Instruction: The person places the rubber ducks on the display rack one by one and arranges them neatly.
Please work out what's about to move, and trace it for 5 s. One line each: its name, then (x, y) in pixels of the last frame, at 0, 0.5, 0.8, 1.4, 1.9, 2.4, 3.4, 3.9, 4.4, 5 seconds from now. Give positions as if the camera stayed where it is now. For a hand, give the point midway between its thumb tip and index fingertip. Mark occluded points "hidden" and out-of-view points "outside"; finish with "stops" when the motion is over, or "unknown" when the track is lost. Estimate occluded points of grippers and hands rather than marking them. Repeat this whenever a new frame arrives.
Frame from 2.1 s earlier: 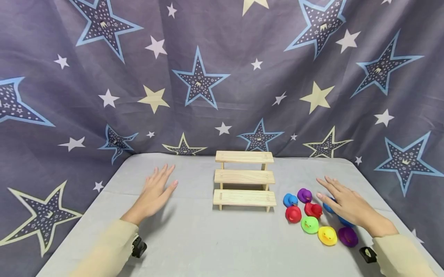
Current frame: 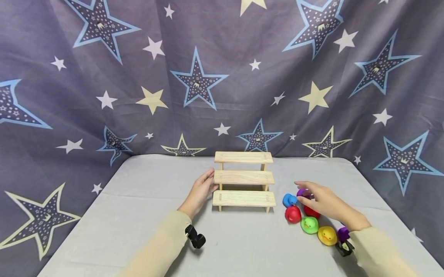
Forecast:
blue rubber duck: (289, 201) (289, 201) (289, 201) (289, 201) (289, 200) (290, 195) (288, 178) (272, 170) (253, 163) (239, 158)
right hand: (291, 191) (286, 193) (283, 195) (281, 198) (281, 198) (282, 194) (279, 176) (264, 168) (245, 162) (231, 159)

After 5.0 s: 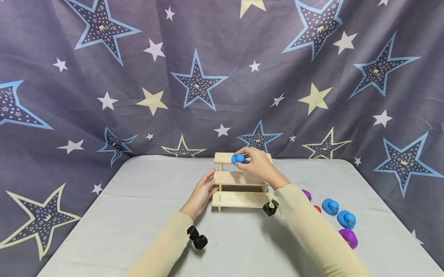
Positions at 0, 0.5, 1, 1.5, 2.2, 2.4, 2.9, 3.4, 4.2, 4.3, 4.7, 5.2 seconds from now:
blue rubber duck: (239, 159) (230, 155) (225, 154) stops
right hand: (231, 159) (222, 155) (219, 152) (219, 152) (219, 153) (222, 154) (233, 157) (251, 158) (279, 172) (281, 174) (289, 185) (293, 194)

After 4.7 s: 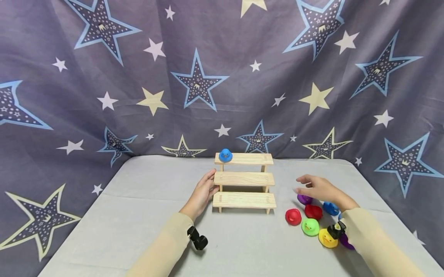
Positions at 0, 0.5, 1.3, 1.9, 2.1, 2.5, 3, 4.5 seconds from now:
purple rubber duck: (305, 199) (304, 196) (304, 196) (304, 190) (303, 187) (295, 176) (283, 168) (246, 156)
right hand: (290, 186) (294, 195) (296, 197) (295, 190) (293, 187) (286, 175) (275, 168) (239, 155)

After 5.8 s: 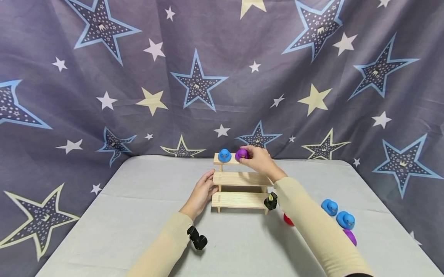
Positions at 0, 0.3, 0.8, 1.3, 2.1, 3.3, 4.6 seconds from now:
red rubber duck: (288, 220) (288, 220) (288, 220) (288, 220) (288, 220) (292, 216) (292, 208)
right hand: (236, 154) (236, 154) (240, 155) (251, 158) (268, 170) (278, 216) (280, 211)

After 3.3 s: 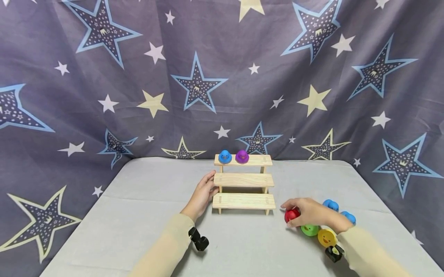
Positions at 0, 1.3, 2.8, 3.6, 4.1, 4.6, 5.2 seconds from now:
red rubber duck: (292, 216) (292, 208) (273, 167) (260, 156) stops
right hand: (279, 216) (280, 212) (265, 169) (253, 158) stops

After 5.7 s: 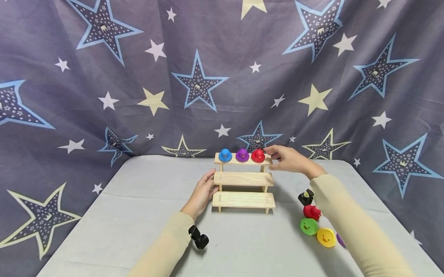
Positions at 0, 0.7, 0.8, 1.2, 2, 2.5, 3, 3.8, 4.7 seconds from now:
red rubber duck: (312, 212) (312, 212) (312, 212) (312, 212) (311, 211) (311, 211) (312, 210) (303, 198) (279, 187)
right hand: (262, 159) (275, 168) (277, 172) (286, 192) (302, 213) (304, 214) (304, 214) (293, 199) (271, 187)

